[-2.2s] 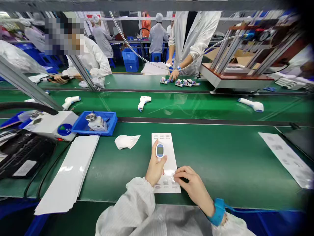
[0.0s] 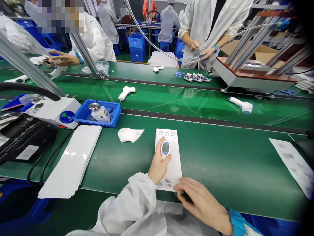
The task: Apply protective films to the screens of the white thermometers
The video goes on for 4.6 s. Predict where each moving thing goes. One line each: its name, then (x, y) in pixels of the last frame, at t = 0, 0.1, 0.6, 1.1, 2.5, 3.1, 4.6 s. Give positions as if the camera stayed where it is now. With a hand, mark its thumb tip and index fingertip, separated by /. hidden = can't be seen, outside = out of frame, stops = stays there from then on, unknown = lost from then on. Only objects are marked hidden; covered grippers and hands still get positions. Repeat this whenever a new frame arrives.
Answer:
clear protective screen film: (175, 189) (175, 198) (165, 148) stops
left hand: (170, 155)/(163, 137) (170, 154)/(163, 137) (171, 154)/(163, 137) (171, 154)/(163, 137) (165, 152)/(162, 139) (165, 153)/(162, 138) (166, 143)/(167, 139)
right hand: (182, 195)/(175, 195) (184, 207)/(175, 203) (169, 147)/(166, 141) (169, 145)/(168, 139) (170, 144)/(168, 138) (170, 144)/(169, 138) (169, 143)/(170, 147)

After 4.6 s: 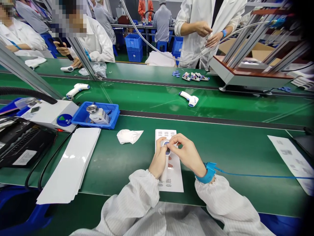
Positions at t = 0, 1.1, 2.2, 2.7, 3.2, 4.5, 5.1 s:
white infrared thermometer: (165, 157) (165, 149) (152, 146) (159, 90) (168, 75) stops
white infrared thermometer: (190, 99) (190, 99) (190, 99) (190, 99) (151, 90) (167, 146) (166, 149)
clear protective screen film: (167, 148) (166, 149) (157, 143) hidden hidden hidden hidden
left hand: (166, 144)/(167, 139) (169, 161)/(164, 133) (167, 157)/(151, 128) (151, 151)/(153, 140) (143, 150)/(144, 143) (169, 143)/(159, 132) (168, 143)/(158, 133)
right hand: (169, 143)/(170, 147) (161, 153)/(161, 138) (159, 154)/(158, 132) (176, 110)/(178, 107) (153, 94)/(156, 93) (175, 131)/(173, 133) (173, 130)/(173, 133)

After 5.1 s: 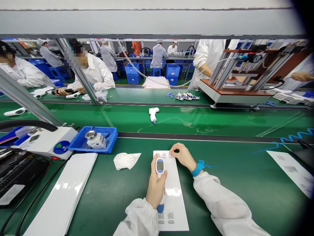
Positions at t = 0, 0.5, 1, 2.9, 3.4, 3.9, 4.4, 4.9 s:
clear protective screen film: (171, 154) (169, 172) (159, 166) stops
right hand: (171, 151)/(171, 154) (170, 177)/(172, 179) (161, 162)/(162, 165) (160, 159)/(160, 162) (159, 156)/(158, 159) (159, 160)/(160, 159) (157, 170)/(153, 159) (159, 162)/(155, 159)

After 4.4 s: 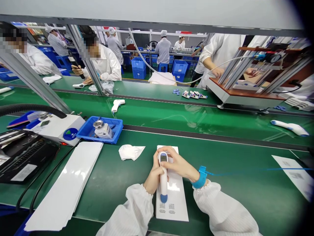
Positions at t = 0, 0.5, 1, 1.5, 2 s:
white infrared thermometer: (163, 173) (165, 174) (165, 174) (164, 174) (161, 158)
left hand: (165, 170)/(161, 150) (167, 160)/(162, 149) (171, 174)/(164, 148) (170, 174)/(162, 148) (170, 164)/(156, 139)
right hand: (162, 163)/(158, 152) (165, 156)/(160, 152) (166, 167)/(161, 152) (163, 162)/(159, 153) (171, 158)/(166, 147)

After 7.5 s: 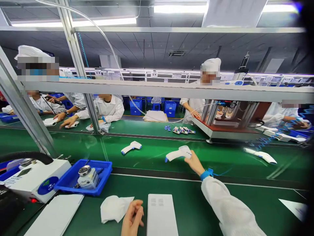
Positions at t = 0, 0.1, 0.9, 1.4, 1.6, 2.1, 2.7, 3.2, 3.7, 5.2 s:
white infrared thermometer: (179, 154) (172, 164) (138, 233) outside outside outside outside stops
right hand: (185, 157)/(185, 154) (179, 165)/(178, 160) (157, 218)/(154, 211) outside outside outside outside (161, 228)/(160, 233) (160, 227)/(159, 232) (161, 229)/(159, 230)

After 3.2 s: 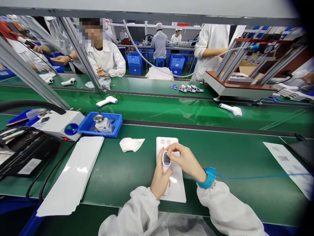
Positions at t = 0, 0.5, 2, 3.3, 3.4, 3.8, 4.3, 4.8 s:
left hand: (171, 170)/(163, 148) (171, 168)/(163, 148) (167, 162)/(162, 148) (165, 154)/(167, 150) (165, 154)/(167, 150) (167, 156)/(164, 149) (171, 171)/(164, 146) (169, 168)/(161, 144)
right hand: (170, 153)/(169, 156) (169, 153)/(168, 155) (169, 154)/(168, 154) (168, 154)/(170, 156) (168, 156)/(169, 154) (170, 153)/(172, 150) (169, 153)/(165, 150) (161, 156)/(162, 149)

